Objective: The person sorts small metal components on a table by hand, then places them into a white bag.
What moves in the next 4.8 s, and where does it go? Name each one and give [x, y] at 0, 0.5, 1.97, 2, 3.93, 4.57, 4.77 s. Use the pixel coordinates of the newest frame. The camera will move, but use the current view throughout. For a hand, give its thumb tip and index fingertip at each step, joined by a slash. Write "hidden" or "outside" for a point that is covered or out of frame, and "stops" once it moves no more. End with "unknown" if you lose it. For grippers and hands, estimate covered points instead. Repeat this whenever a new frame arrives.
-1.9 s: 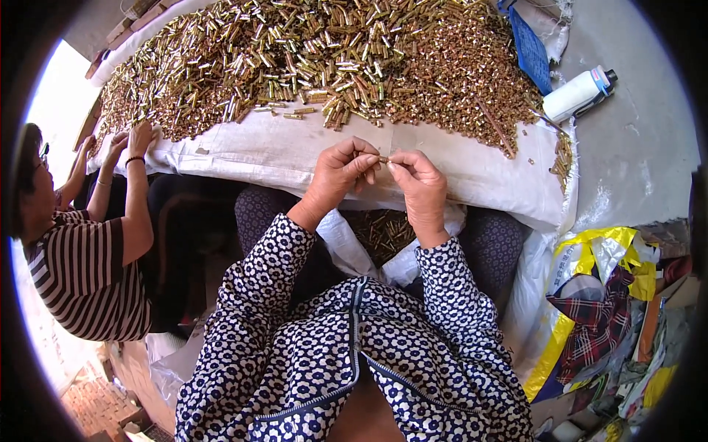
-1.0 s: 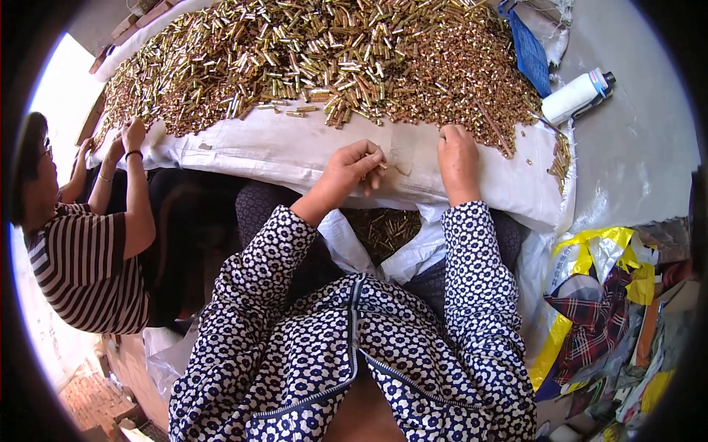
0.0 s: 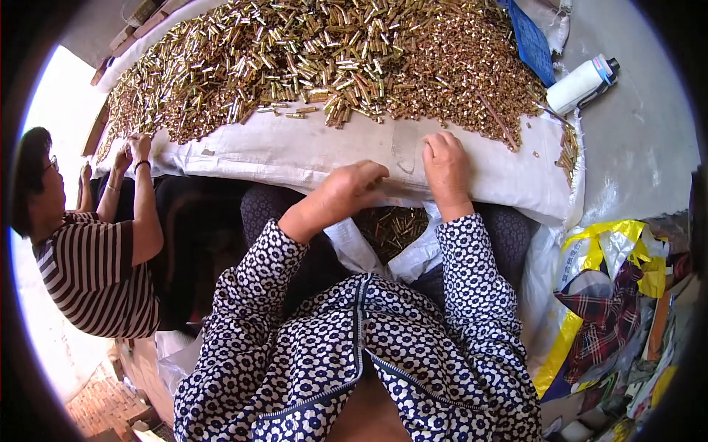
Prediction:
left hand: [379, 187]/[382, 174] [364, 114]/[362, 115] [375, 163]/[374, 158] [374, 162]/[374, 158] [331, 110]/[329, 109] [356, 144]/[359, 143] [357, 146]/[360, 147]
right hand: [430, 145]/[428, 139] [433, 147]/[430, 141] [396, 161]/[394, 154] [395, 162]/[394, 156] [427, 141]/[425, 135] [378, 160]/[378, 155] [380, 162]/[380, 157]

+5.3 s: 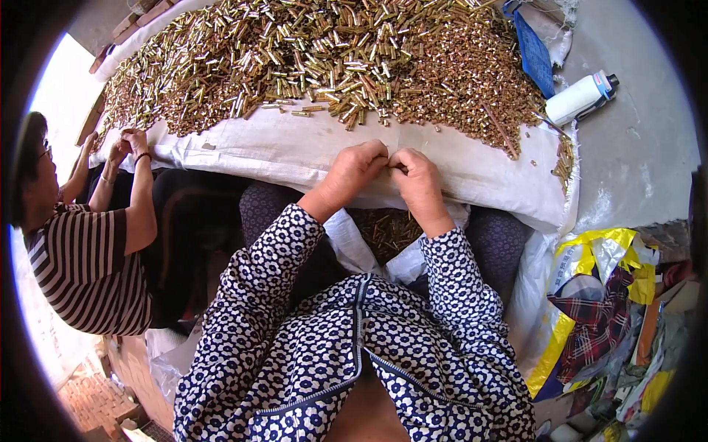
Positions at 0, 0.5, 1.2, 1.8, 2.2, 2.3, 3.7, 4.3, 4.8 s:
left hand: [385, 159]/[384, 155] [399, 190]/[399, 182] [363, 136]/[363, 129] [372, 167]/[374, 160] [374, 165]/[378, 160] [375, 165]/[378, 161] [386, 153]/[388, 148] [352, 124]/[353, 117] [357, 140]/[358, 138]
right hand: [396, 168]/[394, 161] [437, 139]/[440, 125] [429, 142]/[428, 132] [390, 161]/[390, 157] [396, 162]/[398, 154] [396, 163]/[398, 155] [422, 134]/[424, 120] [420, 138]/[417, 133] [403, 156]/[404, 149]

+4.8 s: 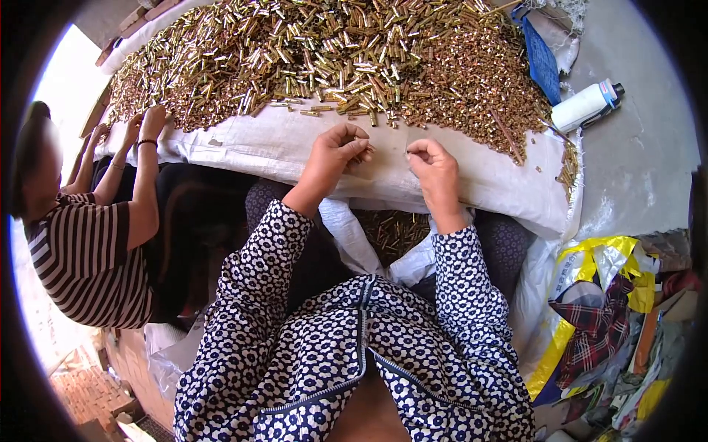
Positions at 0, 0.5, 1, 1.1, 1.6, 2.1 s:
small brass metal sleeve: [368, 147] [381, 158] [384, 160] [384, 159] hidden hidden
left hand: [365, 141]/[366, 139] [370, 150]/[372, 152] [373, 152]/[374, 154] [376, 152]/[377, 153] [398, 172]/[395, 169] [370, 125]/[378, 121]
right hand: [409, 158]/[410, 151] [392, 164]/[394, 156] [395, 163]/[394, 159] [395, 165]/[395, 159] [424, 140]/[424, 128] [421, 136]/[418, 132]

